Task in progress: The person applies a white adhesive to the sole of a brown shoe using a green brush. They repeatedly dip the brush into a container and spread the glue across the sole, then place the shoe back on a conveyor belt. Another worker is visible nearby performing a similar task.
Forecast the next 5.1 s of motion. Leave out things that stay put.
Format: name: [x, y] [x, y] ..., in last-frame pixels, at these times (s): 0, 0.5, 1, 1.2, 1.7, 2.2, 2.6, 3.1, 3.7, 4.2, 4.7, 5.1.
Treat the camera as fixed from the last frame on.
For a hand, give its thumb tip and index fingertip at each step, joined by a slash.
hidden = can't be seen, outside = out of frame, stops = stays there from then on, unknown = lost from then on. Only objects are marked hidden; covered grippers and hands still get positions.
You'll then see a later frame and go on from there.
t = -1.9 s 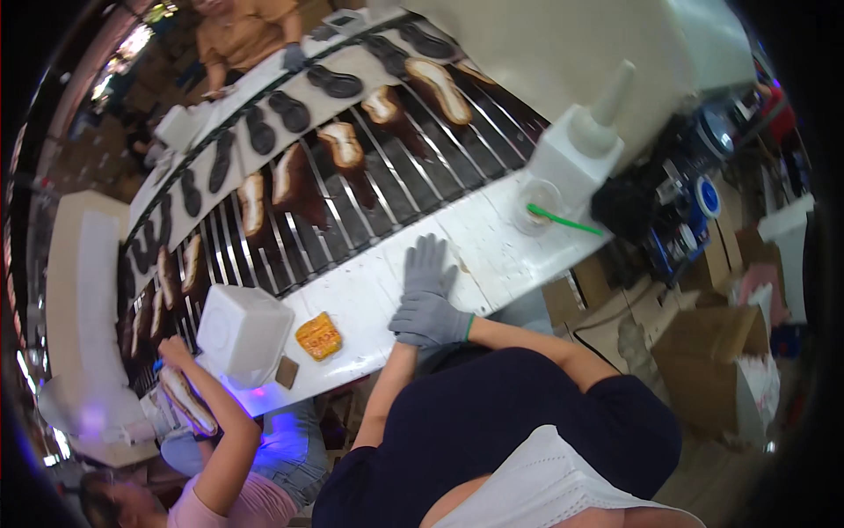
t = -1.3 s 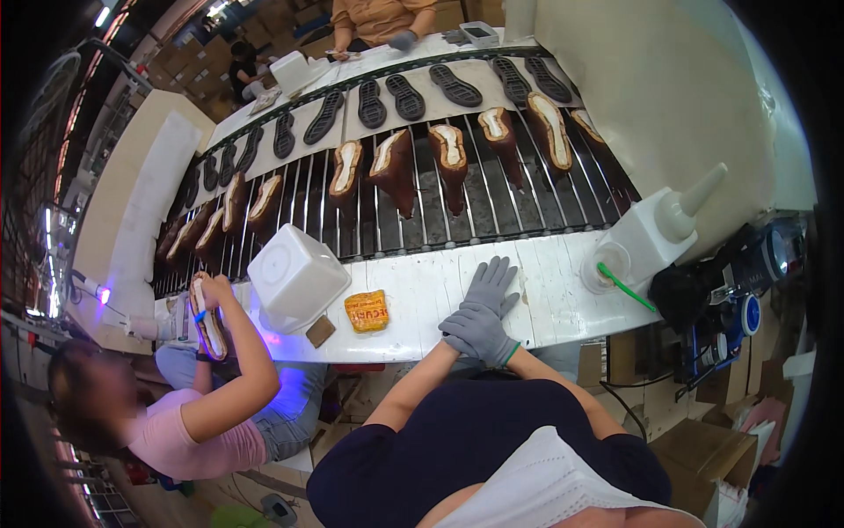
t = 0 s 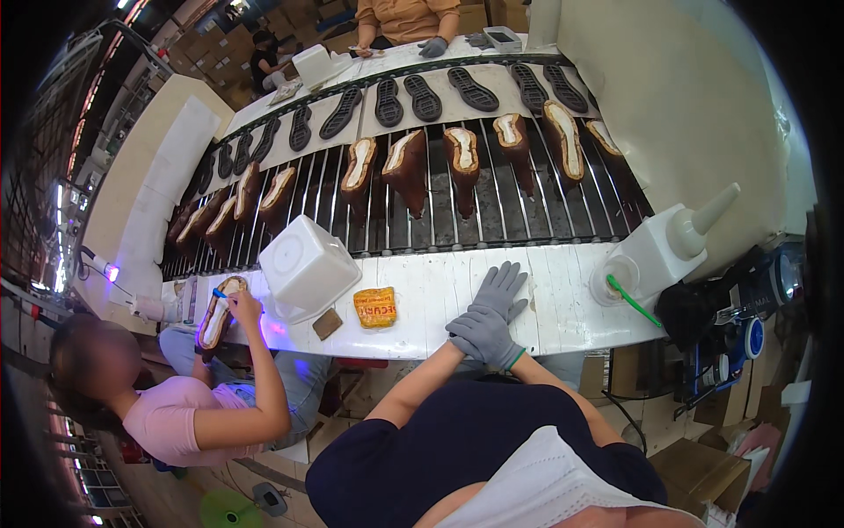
right hand: [455, 339]/[453, 329] [456, 339]/[453, 329] [456, 339]/[453, 329] [456, 339]/[454, 329] [456, 339]/[454, 329] [456, 338]/[454, 329] [456, 339]/[454, 329] [456, 339]/[454, 329] [456, 339]/[454, 330] [453, 370]/[440, 372] [413, 466]/[372, 442] [367, 407]/[356, 384]

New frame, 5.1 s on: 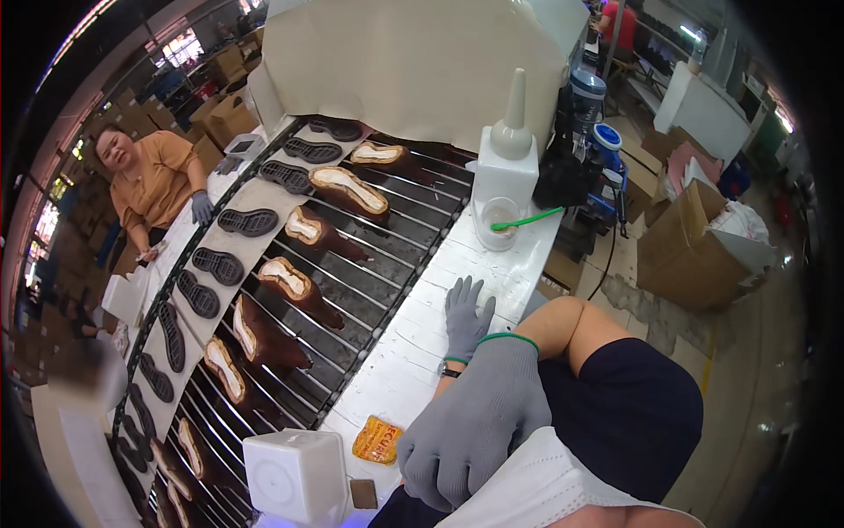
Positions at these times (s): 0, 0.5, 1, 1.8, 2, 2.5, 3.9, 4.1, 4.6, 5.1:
left hand: [493, 300]/[480, 281] [500, 299]/[487, 281] [503, 298]/[491, 277] [524, 318]/[519, 298] [519, 314]/[514, 295] [494, 291]/[486, 281] [550, 281]/[542, 281] [536, 280]/[533, 278] [528, 296]/[526, 292] [498, 330]/[483, 316]
right hand: [526, 491]/[490, 495] [487, 511]/[458, 504] [478, 512]/[458, 498] [387, 463]/[382, 467] [441, 391]/[431, 402] [595, 320]/[568, 345] [452, 418]/[455, 416] [453, 428]/[452, 424] [438, 382]/[435, 383] [658, 142]/[652, 132]

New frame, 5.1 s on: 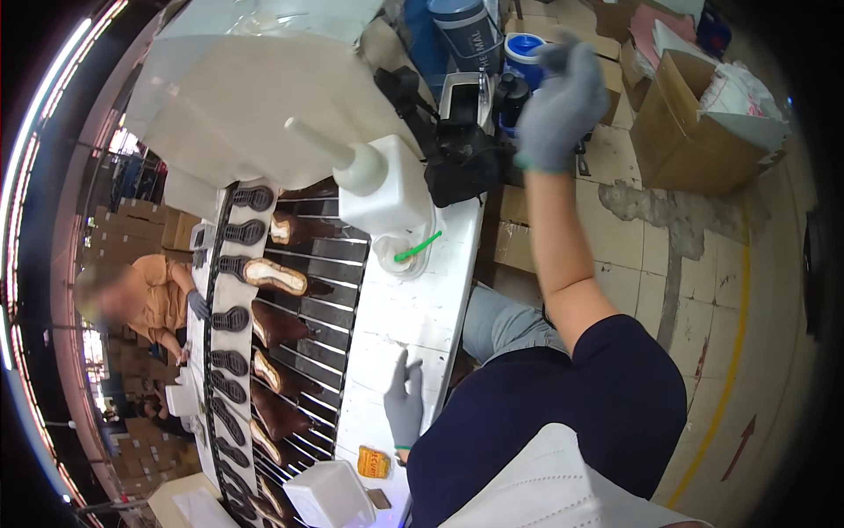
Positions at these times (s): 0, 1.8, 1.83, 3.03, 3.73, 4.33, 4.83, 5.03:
black back scratcher with red massage head: hidden hidden hidden [306, 203] [408, 285] [353, 319] [362, 116] outside
left hand: [418, 373]/[410, 354] [311, 407]/[276, 416] [304, 406]/[260, 417] [356, 351]/[329, 349] [363, 372]/[353, 367] stops
right hand: [561, 63]/[547, 49] [533, 2]/[497, 4] outside [316, 117]/[330, 160] [635, 355]/[551, 375] [511, 389]/[462, 386] [690, 334]/[658, 332] unknown

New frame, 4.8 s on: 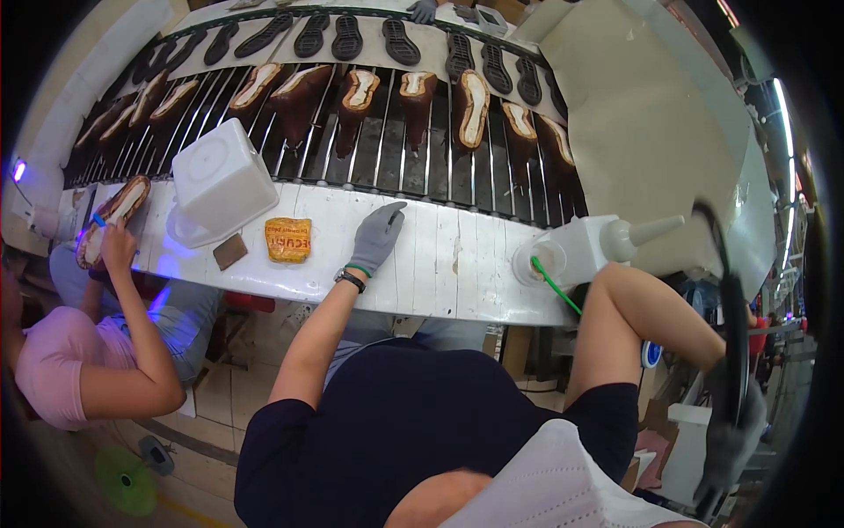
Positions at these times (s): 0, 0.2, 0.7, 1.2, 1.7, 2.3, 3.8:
black back scratcher with red massage head: [733, 370] [751, 385] [731, 421] [715, 374] [710, 367] [677, 331] [723, 369]
left hand: [401, 216]/[402, 205] [396, 218]/[396, 208] [396, 217]/[397, 205] [225, 135]/[181, 67] unknown
right hand: [678, 472]/[675, 463] [698, 506]/[691, 505] [689, 522]/[686, 509] [625, 477]/[627, 453] [692, 463]/[682, 455] [664, 442]/[659, 424] [664, 467]/[666, 453]

